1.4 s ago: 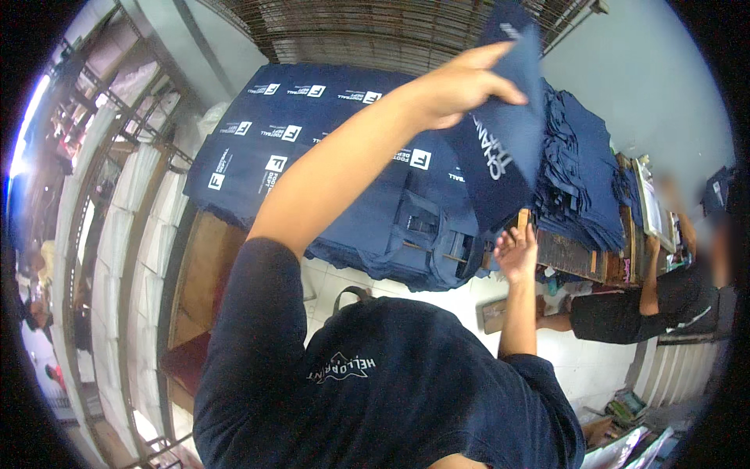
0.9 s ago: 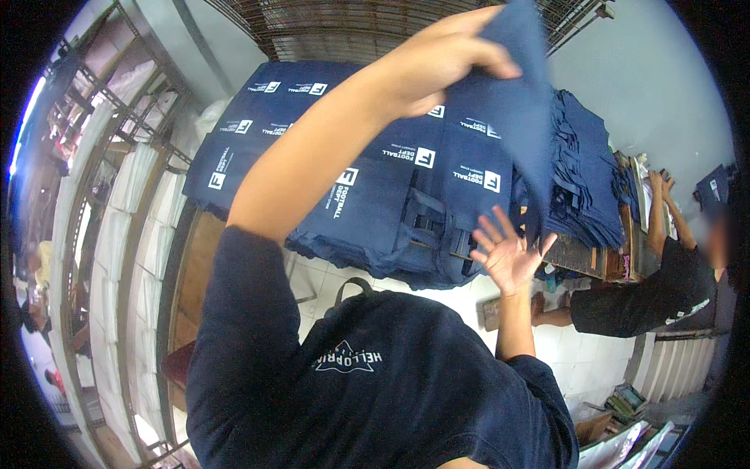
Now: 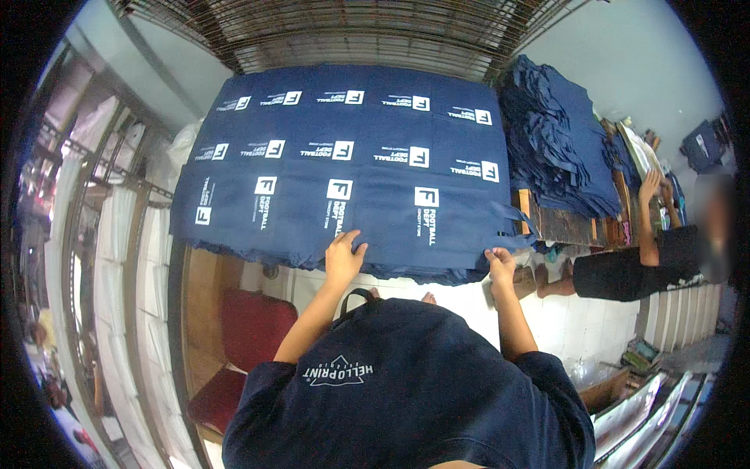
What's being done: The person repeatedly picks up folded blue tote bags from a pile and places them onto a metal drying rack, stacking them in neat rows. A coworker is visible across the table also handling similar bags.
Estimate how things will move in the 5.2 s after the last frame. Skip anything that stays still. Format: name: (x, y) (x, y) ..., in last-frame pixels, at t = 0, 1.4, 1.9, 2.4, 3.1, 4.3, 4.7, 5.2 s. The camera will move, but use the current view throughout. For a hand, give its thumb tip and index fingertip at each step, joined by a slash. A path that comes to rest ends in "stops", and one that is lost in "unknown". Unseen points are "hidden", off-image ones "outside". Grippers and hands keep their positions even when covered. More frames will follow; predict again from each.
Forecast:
metal wire drying rack shelf: hidden outside outside (372, 168) (336, 158) stops
navy printed tote bag: hidden (584, 157) (593, 175) (627, 211) (542, 144) (223, 102) (232, 105) (232, 104)
left hand: (364, 245)/(357, 232) outside outside (406, 216)/(406, 214) (541, 251)/(532, 210) (221, 130)/(222, 137) (233, 127)/(234, 134) (235, 130)/(236, 140)
right hand: (486, 251)/(492, 252) (572, 172)/(576, 182) (596, 204)/(598, 204) (645, 213)/(649, 213) (579, 172)/(595, 156) (487, 232)/(491, 229) (484, 235)/(487, 233) (478, 232)/(481, 230)

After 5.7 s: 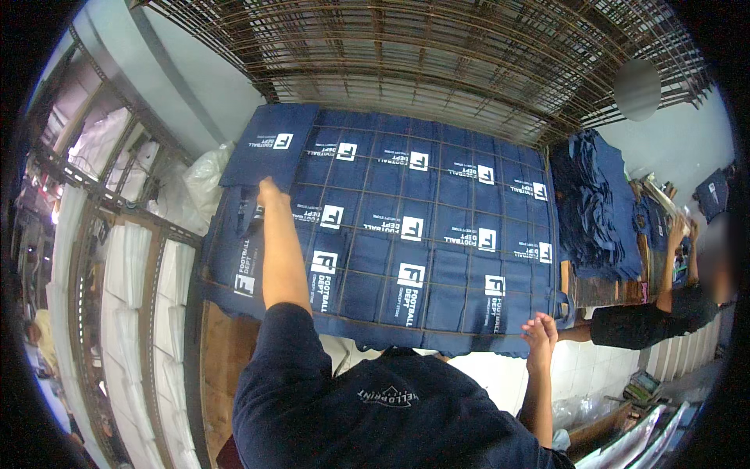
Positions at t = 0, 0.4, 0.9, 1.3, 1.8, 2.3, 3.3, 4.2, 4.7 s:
navy printed tote bag: hidden hidden (620, 217) (618, 219) (617, 238) (629, 280) (330, 140) (326, 155) (327, 151)
left hand: (269, 174)/(270, 179) (276, 204)/(278, 197) (406, 310)/(392, 297) (436, 335)/(423, 322) (524, 315)/(518, 307) (578, 250)/(587, 265) (288, 190)/(279, 167) (257, 272)/(243, 267) (295, 305)/(286, 299)
right hand: (538, 319)/(539, 315) (581, 303)/(580, 299) (619, 243)/(610, 253) (604, 234)/(611, 253) (635, 236)/(632, 233) (663, 286)/(668, 262) (375, 189)/(388, 160) (364, 185)/(379, 164) (366, 185)/(381, 164)

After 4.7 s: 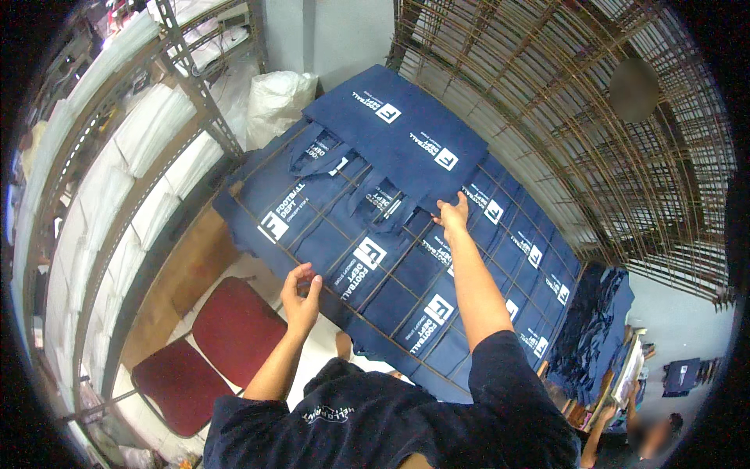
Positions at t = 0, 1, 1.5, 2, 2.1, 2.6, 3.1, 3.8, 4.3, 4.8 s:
navy printed tote bag: hidden hidden hidden hidden hidden (626, 382) (626, 382) (605, 360) (626, 412) (627, 402)
left hand: (317, 278)/(310, 266) (452, 360)/(455, 344) (495, 414)/(506, 404) (496, 420)/(506, 410) (493, 422)/(503, 412) (485, 423)/(495, 412) (480, 426)/(490, 414) (487, 429)/(492, 414) (593, 414)/(587, 410) (574, 428)/(594, 416)
right hand: (438, 202)/(459, 192) (556, 391)/(560, 391) (454, 430)/(454, 432) (496, 400)/(499, 397) (491, 403)/(494, 400) (541, 408)/(541, 410) (601, 396)/(591, 384) (618, 366)/(618, 364) (634, 413)/(643, 408) (629, 414)/(639, 415)

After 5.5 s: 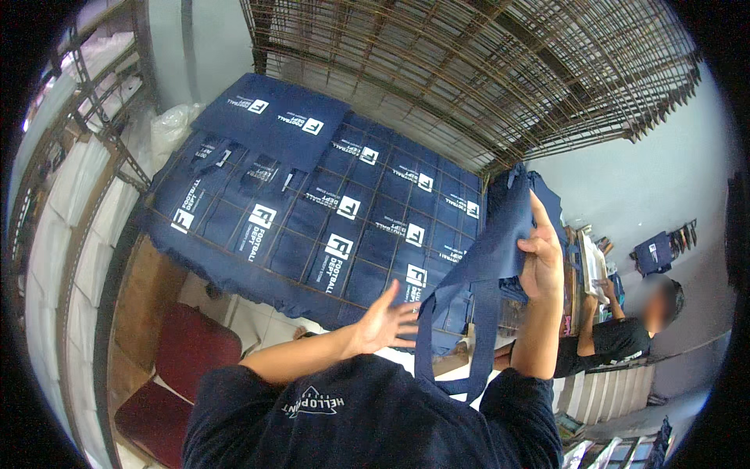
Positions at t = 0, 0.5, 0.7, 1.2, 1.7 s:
navy printed tote bag: (502, 240) (423, 180) (390, 191) (356, 157) (355, 152)
left hand: (393, 278)/(423, 298) (361, 244)/(358, 220) (341, 227)/(342, 204) (281, 210)/(261, 187) (242, 314)/(227, 302)
right hand: (526, 247)/(526, 189) (464, 259)/(482, 222) (427, 255)/(443, 223) (384, 198)/(396, 182) (383, 192)/(394, 176)

